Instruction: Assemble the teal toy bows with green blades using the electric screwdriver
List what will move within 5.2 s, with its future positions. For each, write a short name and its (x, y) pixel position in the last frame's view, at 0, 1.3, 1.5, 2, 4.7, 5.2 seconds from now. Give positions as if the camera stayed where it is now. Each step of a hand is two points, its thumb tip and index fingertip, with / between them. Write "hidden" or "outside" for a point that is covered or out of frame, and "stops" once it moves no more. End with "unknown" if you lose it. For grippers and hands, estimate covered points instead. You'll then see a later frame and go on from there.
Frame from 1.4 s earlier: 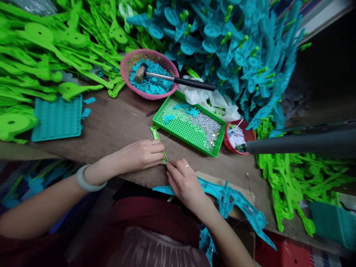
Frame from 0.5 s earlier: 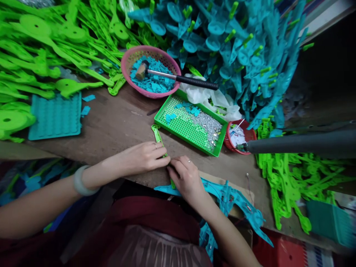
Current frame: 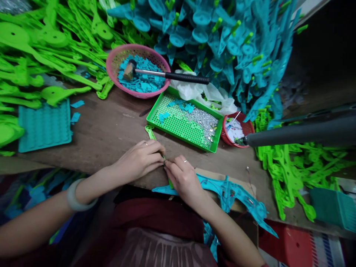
teal toy bow body: (227, 193) (227, 193) (227, 193) (220, 185) hidden (235, 206)
green blade base half: (156, 141) (161, 161) (165, 168) (153, 149) stops
clear plastic blade insert: hidden hidden hidden hidden (310, 166) (105, 118)
left hand: (162, 161)/(162, 162) (163, 168)/(163, 163) (159, 170)/(163, 162) (199, 212)/(206, 196) unknown
right hand: (166, 167)/(163, 167) (166, 175)/(161, 171) (175, 176)/(169, 164) (228, 197)/(222, 188) (340, 175)/(347, 145) (171, 200)/(176, 161)

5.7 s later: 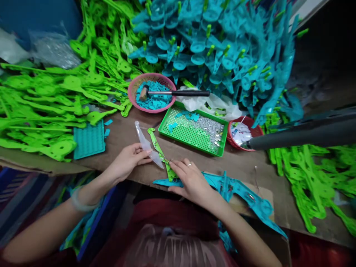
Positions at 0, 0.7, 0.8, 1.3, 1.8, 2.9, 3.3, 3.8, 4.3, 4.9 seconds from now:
clear plastic blade insert: (147, 146) (154, 157) (155, 156) (156, 161) (156, 161) (156, 157) (158, 159) (155, 161) stops
green blade cover half: hidden hidden hidden hidden hidden (203, 131) (203, 131) (201, 126) (147, 166) (157, 158)
left hand: (156, 151)/(153, 149) (164, 161)/(160, 162) (163, 160)/(155, 157) (115, 94)/(114, 90) unknown
right hand: (168, 190)/(167, 165) (169, 191)/(166, 165) (170, 190)/(166, 165) (175, 185)/(167, 169) (171, 185)/(167, 165) (177, 179)/(174, 160) (171, 191)/(166, 166) (208, 141)/(206, 131) (163, 211)/(159, 188) (175, 182)/(168, 175)

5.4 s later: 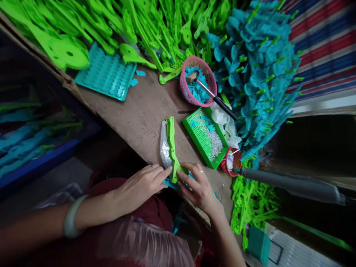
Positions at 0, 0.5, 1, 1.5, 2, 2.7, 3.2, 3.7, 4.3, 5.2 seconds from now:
clear plastic blade insert: (165, 148) (165, 148) (165, 155) (169, 159) (170, 150) (177, 153) (178, 153) (178, 159) (178, 159) (188, 154)
green blade cover half: (172, 150) (172, 151) (172, 151) (176, 150) (179, 150) (185, 153) (187, 153) (181, 154) (183, 152) (193, 153)
left hand: (166, 183)/(173, 170) (166, 182)/(174, 171) (164, 145)/(166, 131) (170, 148)/(176, 139) (176, 121)/(177, 114) (184, 116)/(185, 120) (183, 121)/(179, 123) (188, 132)/(181, 134) (183, 140)/(176, 132) unknown
right hand: (180, 182)/(176, 173) (182, 183)/(176, 176) (181, 184)/(174, 175) (181, 182)/(175, 174) (181, 182)/(177, 172) (187, 184)/(177, 174) (192, 184)/(179, 174) (187, 186)/(176, 174) (172, 164)/(170, 160) (218, 179)/(221, 168)

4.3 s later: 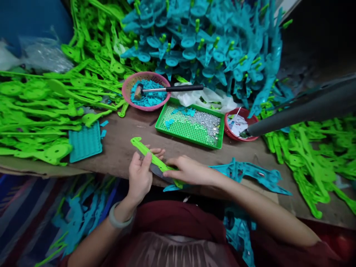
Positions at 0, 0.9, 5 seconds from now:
clear plastic blade insert: (156, 170) (160, 156) (160, 156)
green blade cover half: (157, 161) (166, 155) (166, 155)
gray electric screwdriver: (303, 110) (303, 110) (225, 206)
right hand: (162, 174)/(164, 170) (209, 164)/(206, 151) (192, 216)/(187, 206)

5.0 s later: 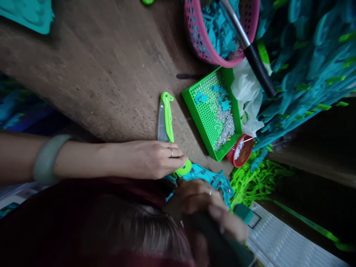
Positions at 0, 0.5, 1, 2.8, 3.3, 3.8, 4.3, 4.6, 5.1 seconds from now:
gray electric screwdriver: (220, 241) (285, 239) outside outside (288, 143) (301, 98) (305, 155) (308, 198) (317, 224)
left hand: (174, 166)/(180, 168) (172, 168)/(182, 169) (169, 170)/(182, 174) (172, 180)/(184, 174) (170, 180)/(186, 173) (172, 179)/(186, 172) (173, 179)/(185, 172) (174, 180)/(185, 173) (173, 178)/(179, 175)

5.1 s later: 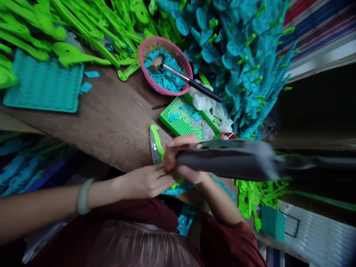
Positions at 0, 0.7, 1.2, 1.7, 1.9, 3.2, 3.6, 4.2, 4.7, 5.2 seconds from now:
teal toy bow body: (186, 185) (206, 202) (183, 181) (209, 185) (210, 192) (193, 185) stops
gray electric screwdriver: (281, 182) (321, 208) (279, 155) stops
green blade base half: hidden hidden hidden hidden hidden (251, 198) (244, 198) (229, 197) (207, 195) (213, 216)
thin red LED wire: hidden hidden (226, 198) (266, 253) (252, 243) hidden hidden hidden hidden hidden
left hand: (167, 181)/(174, 179) (227, 208)/(230, 187) (190, 203)/(206, 188) (231, 224)/(264, 235) (266, 233)/(264, 237) (295, 189)/(278, 186) unknown

